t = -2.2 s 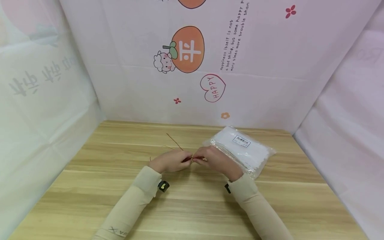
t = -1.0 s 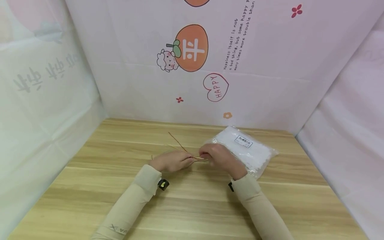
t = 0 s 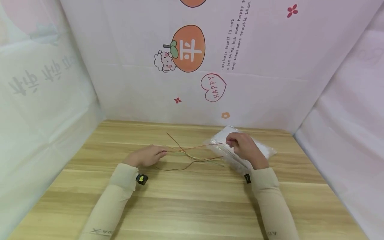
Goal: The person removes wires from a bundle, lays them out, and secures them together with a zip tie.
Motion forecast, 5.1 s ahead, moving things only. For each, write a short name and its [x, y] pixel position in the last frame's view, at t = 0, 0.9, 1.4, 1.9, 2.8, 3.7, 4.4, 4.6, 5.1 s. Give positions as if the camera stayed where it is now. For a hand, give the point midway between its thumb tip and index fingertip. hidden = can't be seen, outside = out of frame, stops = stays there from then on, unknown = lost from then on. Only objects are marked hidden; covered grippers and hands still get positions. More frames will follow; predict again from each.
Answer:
red-orange wire: [197, 147] [190, 153] [189, 156] stops
black wire: hidden hidden hidden hidden hidden [193, 158] [194, 157] [194, 155] [198, 151]
left hand: [172, 152] [155, 154] [165, 155] [175, 160] [190, 163] [192, 165] [190, 163] [191, 163] [188, 157]
right hand: [231, 144] [234, 148] [221, 154] [215, 152] [197, 160] [198, 160] [202, 158] [203, 157] [215, 150]

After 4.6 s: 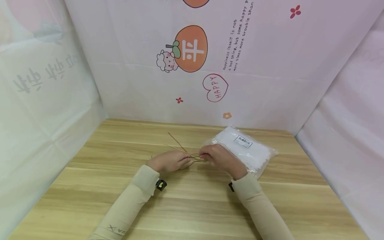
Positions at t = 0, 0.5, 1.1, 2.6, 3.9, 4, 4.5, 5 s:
black wire: [196, 155] [199, 151] [197, 149] [195, 149] [190, 155] [190, 157] [187, 162] [187, 162]
left hand: [192, 163] [189, 157] [175, 155] [160, 155] [144, 152] [147, 149] [169, 151] [177, 154]
right hand: [204, 157] [217, 150] [226, 146] [235, 147] [235, 153] [233, 153] [222, 153] [213, 154]

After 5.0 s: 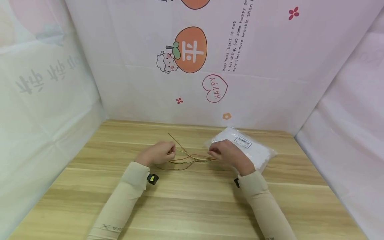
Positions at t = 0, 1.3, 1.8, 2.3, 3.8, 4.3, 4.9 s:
green wire: hidden [195, 158] [194, 157] [194, 152] [192, 149] stops
left hand: [177, 154] [192, 163] [192, 162] [179, 156] [163, 152] [158, 152] [155, 153]
right hand: [213, 154] [203, 160] [202, 159] [217, 151] [229, 148] [230, 149] [233, 151]

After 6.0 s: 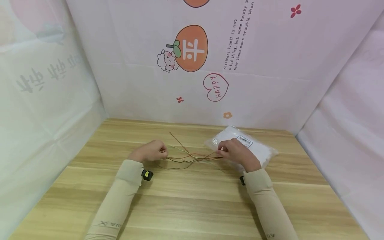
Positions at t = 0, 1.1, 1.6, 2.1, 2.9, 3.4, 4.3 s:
yellow wire: hidden hidden hidden hidden [192, 159] [190, 159] [196, 148]
left hand: [166, 155] [177, 161] [188, 165] [190, 167] [190, 165] [191, 165] [176, 154]
right hand: [221, 153] [207, 158] [193, 164] [193, 164] [202, 162] [196, 162] [226, 147]

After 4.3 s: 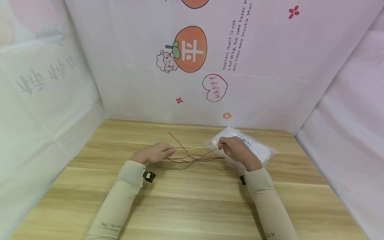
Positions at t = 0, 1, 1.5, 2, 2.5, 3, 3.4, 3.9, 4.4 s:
yellow wire: [196, 148] [192, 148] [189, 149] [185, 154] stops
left hand: [175, 155] [160, 153] [156, 153] [153, 156] [154, 152] [163, 153] [170, 155] [178, 159] [187, 165]
right hand: [225, 147] [229, 149] [229, 152] [220, 156] [218, 156] [220, 153] [218, 151] [207, 156] [194, 162]

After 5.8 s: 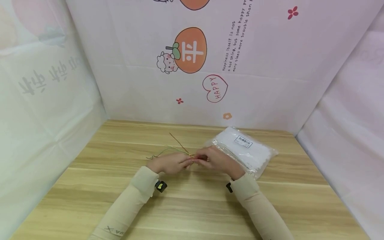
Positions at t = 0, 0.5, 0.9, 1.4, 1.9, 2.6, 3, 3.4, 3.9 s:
orange wire: [194, 158] [194, 156] [194, 153] [193, 148] [189, 145] [189, 148] [188, 149] [188, 151] [188, 154]
left hand: [192, 164] [189, 162] [181, 159] [174, 149] [165, 147] [164, 150] [161, 149] [161, 151] [165, 155]
right hand: [199, 162] [203, 160] [215, 155] [216, 153] [219, 149] [220, 149] [220, 150] [219, 152] [216, 154]

